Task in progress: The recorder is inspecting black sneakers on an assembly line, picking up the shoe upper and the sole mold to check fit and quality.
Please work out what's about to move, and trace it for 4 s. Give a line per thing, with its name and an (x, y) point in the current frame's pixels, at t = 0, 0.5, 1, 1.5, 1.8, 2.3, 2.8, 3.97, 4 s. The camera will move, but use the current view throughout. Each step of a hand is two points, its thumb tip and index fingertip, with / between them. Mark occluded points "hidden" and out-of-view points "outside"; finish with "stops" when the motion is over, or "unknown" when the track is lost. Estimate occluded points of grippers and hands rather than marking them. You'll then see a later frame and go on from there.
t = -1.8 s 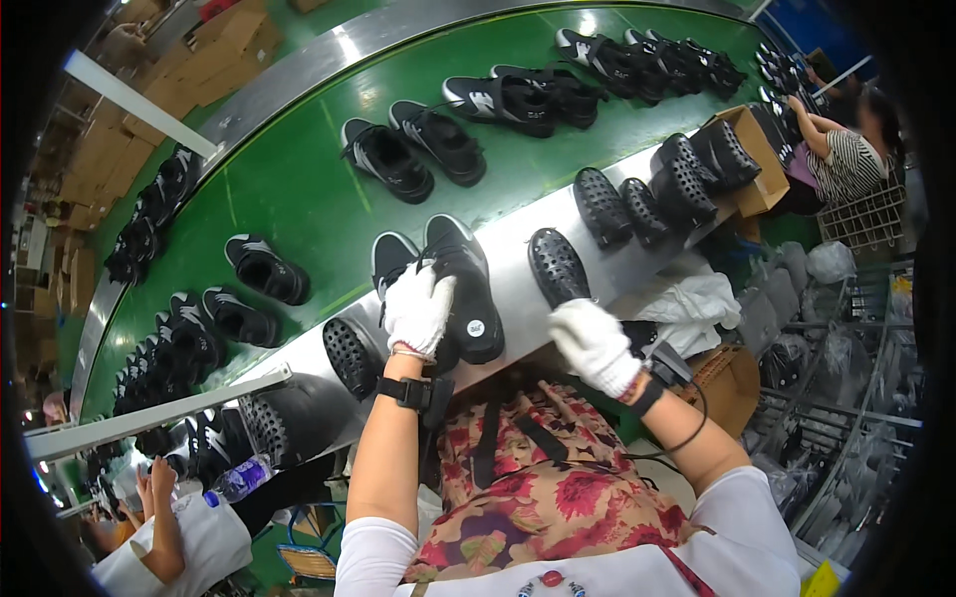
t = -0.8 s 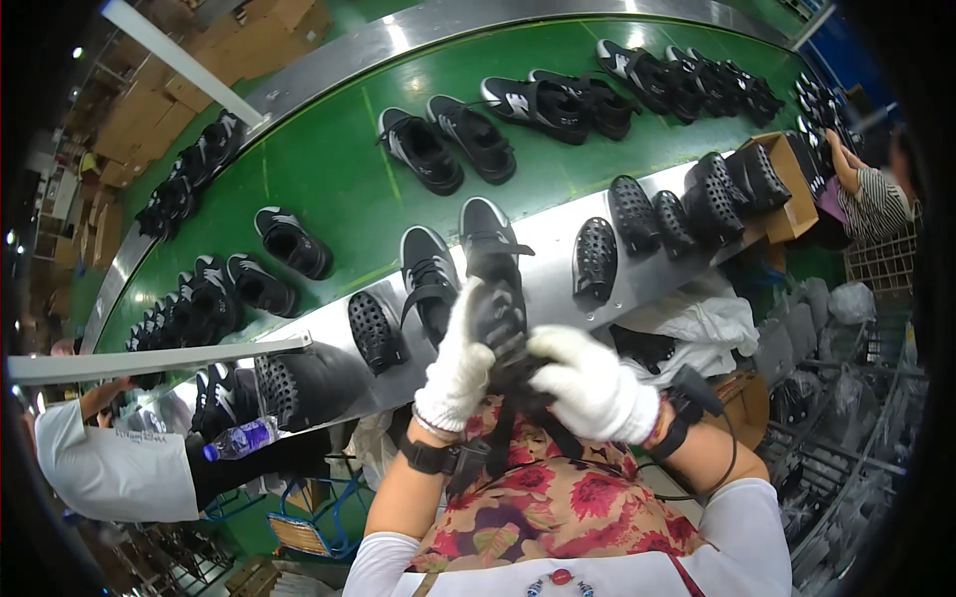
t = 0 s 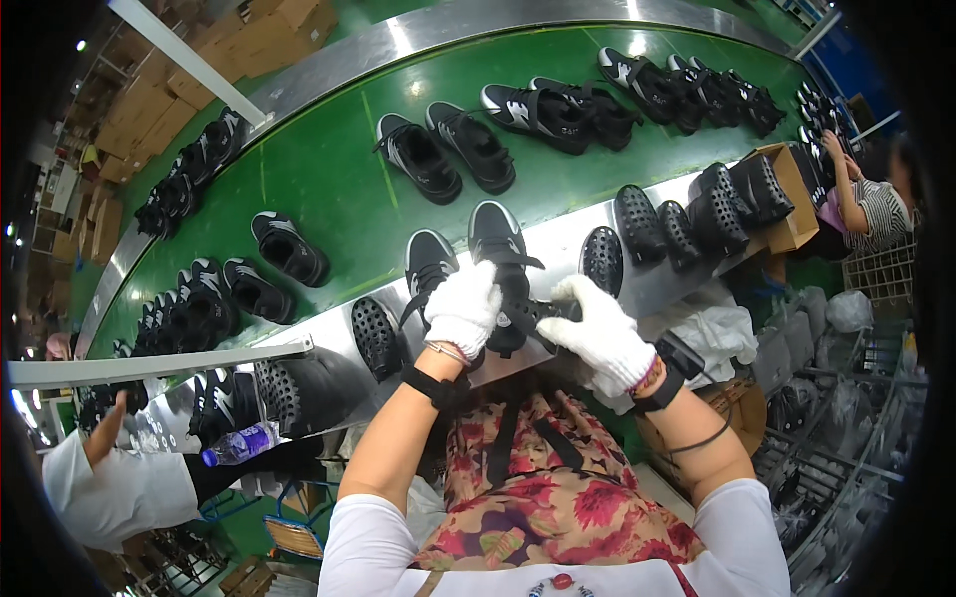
black sneaker with grey toe: (499, 269) (486, 263) (486, 265) (488, 256) (490, 271) (487, 274) (465, 265) (473, 256) (473, 256)
black sneaker with grey toe: (430, 273) (430, 273) (430, 273) (430, 273) (430, 273) (430, 273) (430, 273) (423, 310) (424, 307)
black perforated shoe mold: (535, 315) (499, 301) hidden hidden hidden hidden hidden hidden hidden
black perforated shoe mold: (376, 336) (376, 336) (376, 336) (376, 336) (376, 336) (376, 336) (368, 333) (497, 320) (512, 319)
left hand: (492, 289)/(484, 275) (483, 300)/(466, 255) (503, 299)/(477, 262) (488, 294)/(467, 267) (487, 301)/(478, 278) (465, 302)/(460, 285) (376, 359)/(368, 349) (426, 363)/(413, 347) (431, 360)/(413, 341)
right hand: (547, 326)/(555, 297) (494, 323)/(514, 279) (510, 309)/(519, 287) (497, 305)/(484, 289) (536, 267)/(534, 258) (517, 290)/(513, 284) (501, 278)/(486, 255) (505, 361)/(511, 315) (529, 352)/(532, 312)

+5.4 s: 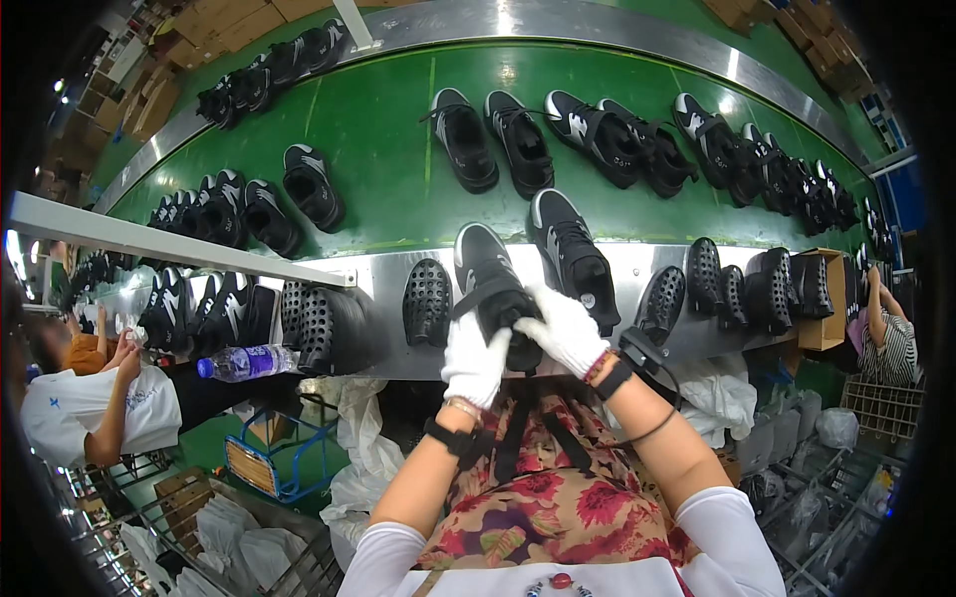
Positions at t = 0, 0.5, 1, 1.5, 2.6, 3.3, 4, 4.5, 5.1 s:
black sneaker with grey toe: (574, 257) (574, 257) (574, 257) (562, 250) (383, 161) stops
black sneaker with grey toe: (491, 287) (485, 273) (494, 288) (337, 179) stops
black sneaker with grey toe: (518, 142) (518, 142) (518, 142) (518, 142) (500, 155) (583, 271) (569, 276) stops
black sneaker with grey toe: (465, 140) (465, 140) (465, 140) (465, 140) (443, 141) (546, 253) (551, 235) stops
left hand: (507, 330)/(472, 309) (501, 311)/(489, 283) (478, 333)/(442, 305) (488, 359)/(460, 328) (447, 176)/(427, 153) (584, 344)/(584, 311) (575, 266)/(569, 260) (563, 262)/(560, 250) (556, 273)/(553, 259)
right hand: (521, 317)/(531, 293) (525, 290)/(523, 274) (517, 294)/(509, 280) (575, 309)/(569, 284) (509, 184)/(516, 157) (609, 338)/(619, 303) (598, 276)/(590, 267) (677, 356)/(683, 344) (733, 326)/(733, 307)

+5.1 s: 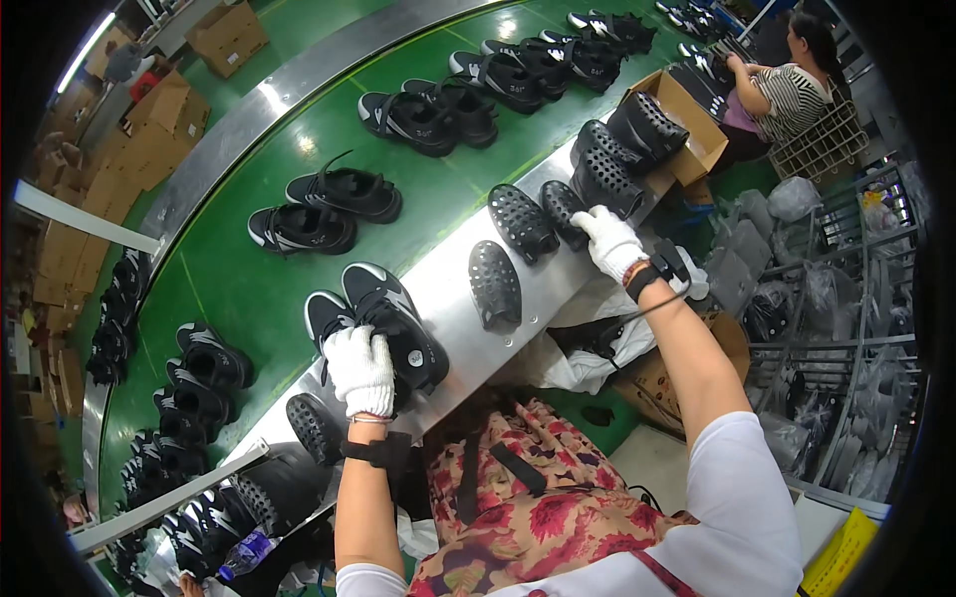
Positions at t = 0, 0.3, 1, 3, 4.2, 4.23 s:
black sneaker with grey toe: (396, 321) (395, 323) (382, 322) (385, 324) (369, 322) (369, 322)
black perforated shoe mold: (605, 182) (580, 202) (416, 389) hidden hidden hidden
left hand: (380, 338)/(370, 329) (388, 348)/(371, 336) (405, 381)/(380, 364) (394, 352)/(379, 335) (311, 517)/(274, 542) (311, 513)/(274, 537)
right hand: (592, 233)/(578, 217) (600, 241)/(592, 224) (449, 411)/(447, 374) (409, 301)/(403, 295) (311, 495)/(300, 490) (306, 502)/(295, 495)

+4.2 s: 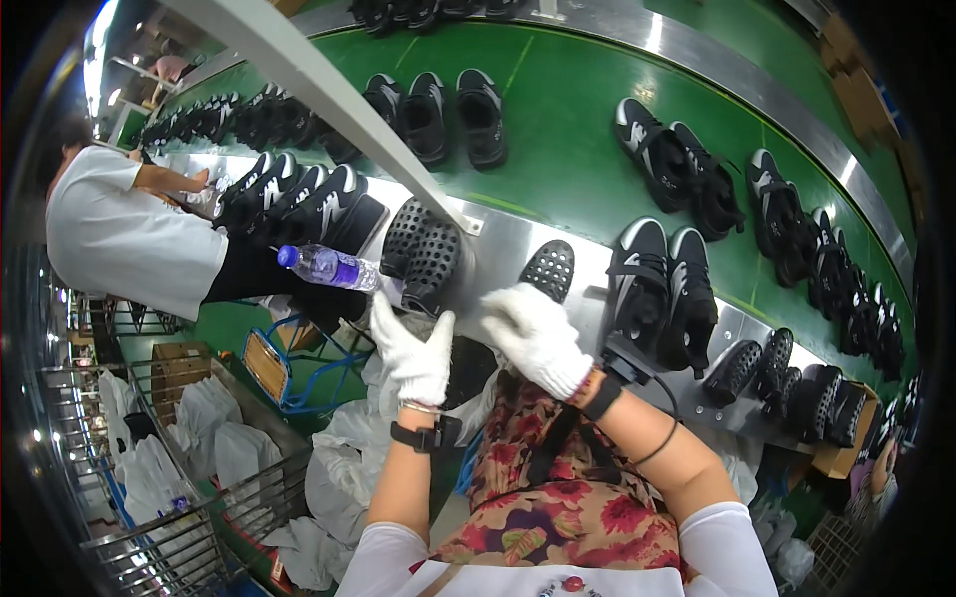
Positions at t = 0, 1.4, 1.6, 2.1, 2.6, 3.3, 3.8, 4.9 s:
black sneaker with grey toe: (690, 298) (690, 298) (690, 298) (690, 298) (690, 298) (690, 298) (667, 275) (561, 141)
black sneaker with grey toe: (638, 287) (638, 274) (634, 266) (617, 279) (618, 283) (625, 302) (612, 240) (522, 136)
black sneaker with grey toe: (708, 181) (708, 181) (708, 181) (708, 181) (708, 181) (708, 181) (708, 181) (686, 301)
black sneaker with grey toe: (653, 154) (653, 154) (653, 154) (653, 154) (653, 154) (653, 154) (653, 154) (655, 267)
black perforated shoe mold: (432, 261) (691, 377) (680, 368) (622, 338) hidden hidden hidden hidden
left hand: (447, 318)/(387, 291) (631, 329)/(641, 295) (637, 307)/(647, 278) (623, 311)/(629, 295) (621, 333)/(633, 308) (593, 330)/(586, 320) (599, 266)/(576, 241) (651, 357)/(659, 333)
right hand: (493, 320)/(493, 303) (696, 391)/(710, 369) (691, 380)/(704, 358) (621, 337)/(650, 313) (646, 308)/(646, 292) (658, 314)/(658, 300) (675, 340)/(679, 315) (668, 373)/(683, 357)

